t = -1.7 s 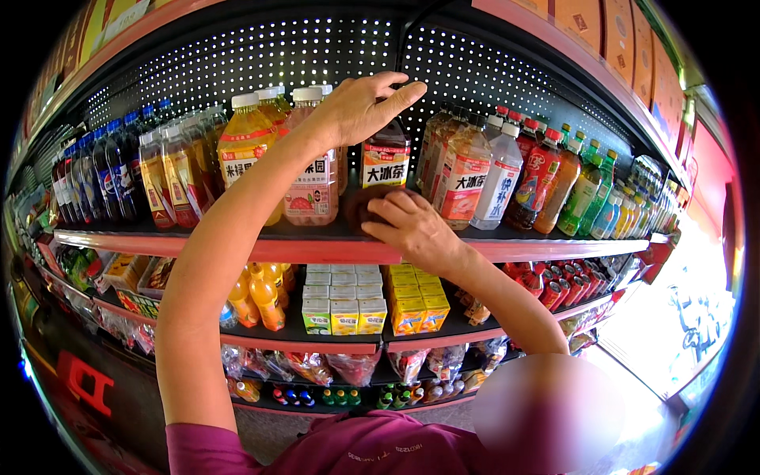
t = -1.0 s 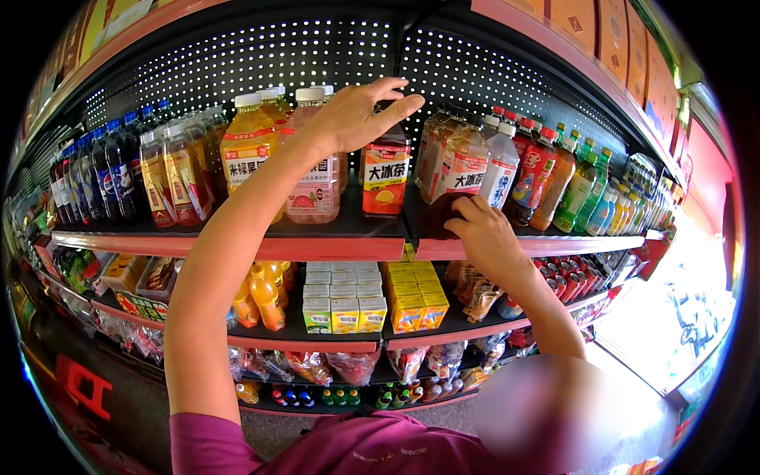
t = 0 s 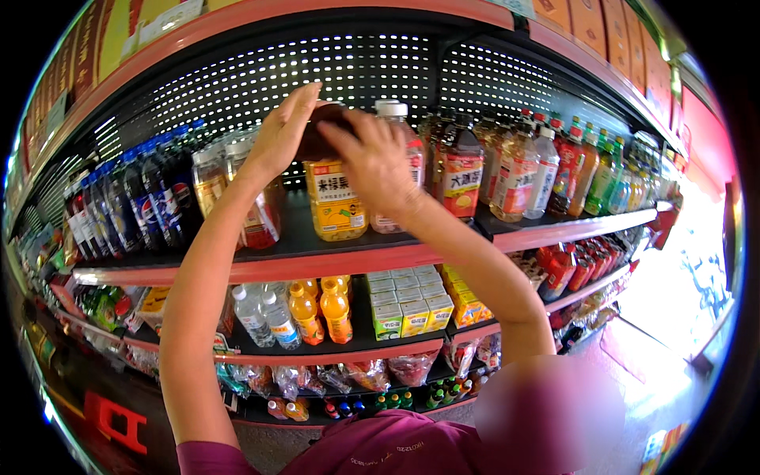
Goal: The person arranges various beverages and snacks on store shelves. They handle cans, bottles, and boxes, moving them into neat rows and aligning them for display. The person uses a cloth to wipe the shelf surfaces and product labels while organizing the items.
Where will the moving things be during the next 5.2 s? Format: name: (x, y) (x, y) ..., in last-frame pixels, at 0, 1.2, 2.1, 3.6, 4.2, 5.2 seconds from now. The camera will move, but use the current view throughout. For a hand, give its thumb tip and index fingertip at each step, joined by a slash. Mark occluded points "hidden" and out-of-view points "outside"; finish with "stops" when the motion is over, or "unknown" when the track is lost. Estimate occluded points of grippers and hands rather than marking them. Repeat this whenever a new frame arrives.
dark brown cloth: (325, 133) (500, 195) (526, 160) (478, 226) (582, 197) (538, 192)
left hand: (310, 90)/(319, 85) (489, 156)/(508, 176) (560, 121)/(522, 103) (559, 139)/(526, 122) (560, 127)/(533, 121) (556, 129)/(541, 123)
right hand: (351, 156)/(329, 128) (499, 230)/(510, 174) (531, 179)/(524, 155) (490, 244)/(481, 233) (592, 198)/(587, 172) (551, 207)/(539, 195)

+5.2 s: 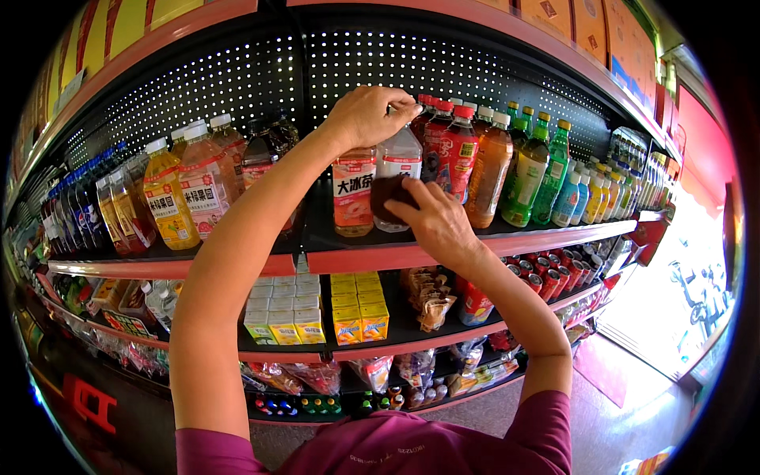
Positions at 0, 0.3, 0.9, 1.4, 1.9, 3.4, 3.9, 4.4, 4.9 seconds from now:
dark brown cloth: (391, 197) (409, 224) (410, 225) (473, 160) (455, 183) (441, 224) (490, 183) (498, 136) (480, 221)
left hand: (417, 111)/(407, 107) (415, 117)/(405, 114) (405, 120)/(399, 112) (448, 100)/(436, 95) (469, 116)/(455, 110) (469, 116)/(453, 112) (494, 102)/(482, 91) (503, 87)/(494, 86) (499, 125)/(488, 115)
right hand: (414, 216)/(392, 202) (437, 236)/(413, 230) (430, 237)/(414, 233) (500, 179)/(485, 150) (471, 203)/(457, 182) (462, 237)/(443, 229) (514, 200)/(500, 173) (512, 163)/(503, 135) (498, 232)/(484, 227)

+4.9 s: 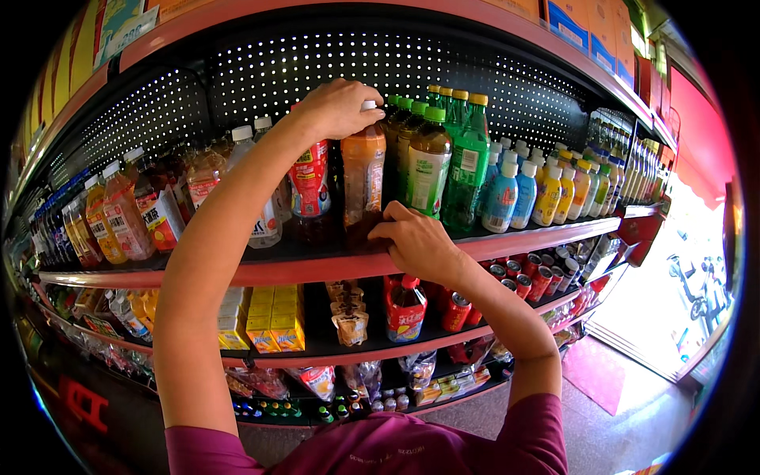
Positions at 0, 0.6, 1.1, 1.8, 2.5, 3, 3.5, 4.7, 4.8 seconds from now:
dark brown cloth: (367, 232) (364, 233) (451, 116) (422, 217) (427, 228) (480, 139) (454, 224) (413, 288) (394, 340)
left hand: (382, 115)/(375, 105) (376, 116)/(368, 103) (413, 79)/(404, 78) (449, 142)/(440, 112) (450, 131)/(440, 104) (492, 85)/(473, 90) (499, 94)/(473, 109) (332, 360)/(340, 347) (354, 365)/(361, 344)
right hand: (391, 244)/(374, 238) (388, 244)/(372, 238) (470, 135)/(460, 100) (440, 235)/(427, 216) (454, 240)/(434, 225) (493, 151)/(483, 120) (480, 238)/(459, 219) (431, 288)/(427, 250) (410, 330)/(404, 298)

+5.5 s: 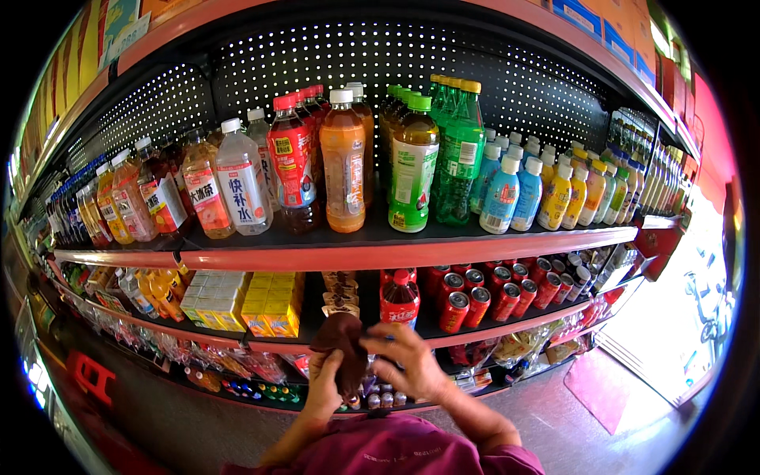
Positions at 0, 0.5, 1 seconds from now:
dark brown cloth: (342, 347) (281, 388) (260, 391)
left hand: (334, 353)/(344, 340) (254, 371)/(278, 367) (233, 383)/(260, 379)
right hand: (373, 362)/(367, 334) (334, 103)/(359, 75) (324, 122)/(330, 93)

